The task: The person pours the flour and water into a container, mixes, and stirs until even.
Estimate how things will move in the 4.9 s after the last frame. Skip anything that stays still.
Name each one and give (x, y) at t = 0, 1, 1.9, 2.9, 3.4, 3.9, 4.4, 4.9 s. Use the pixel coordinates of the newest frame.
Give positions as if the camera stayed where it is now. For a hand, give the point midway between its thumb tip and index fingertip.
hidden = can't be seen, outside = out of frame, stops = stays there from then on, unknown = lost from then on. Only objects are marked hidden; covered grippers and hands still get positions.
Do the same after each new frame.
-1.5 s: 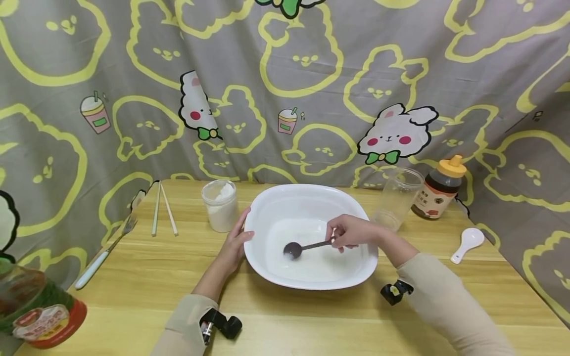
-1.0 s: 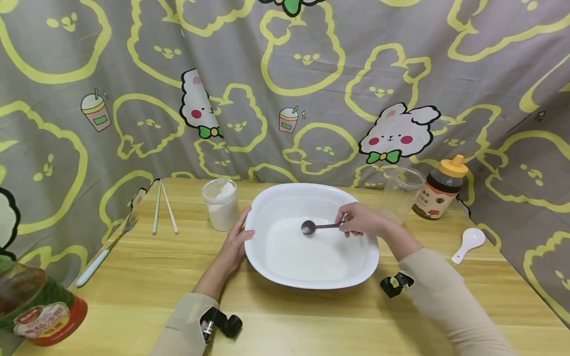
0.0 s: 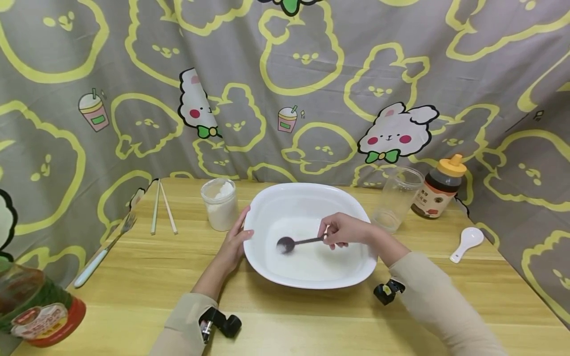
long-handled dark brown spoon: (305, 241) (307, 241) (309, 223) (327, 221) (342, 235) (317, 238) (331, 226) (340, 237)
right hand: (324, 242) (327, 241) (322, 228) (343, 224) (360, 233) (336, 238) (345, 229) (357, 236)

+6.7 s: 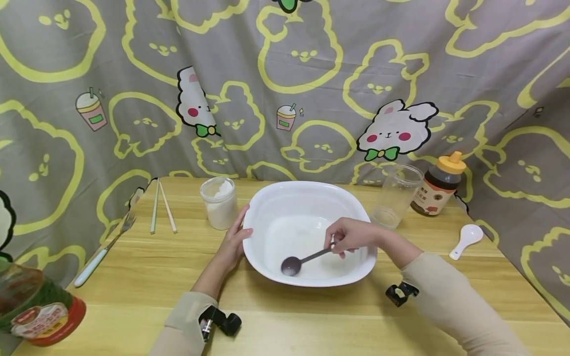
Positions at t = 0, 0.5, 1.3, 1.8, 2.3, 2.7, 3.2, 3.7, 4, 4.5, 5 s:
long-handled dark brown spoon: (312, 257) (340, 226) (338, 219) (359, 204) (397, 194) (425, 216) (419, 239) (406, 251) stops
right hand: (331, 253) (355, 228) (354, 224) (380, 213) (426, 212) (449, 235) (441, 257) (431, 267) (428, 268) (421, 265) (423, 260)

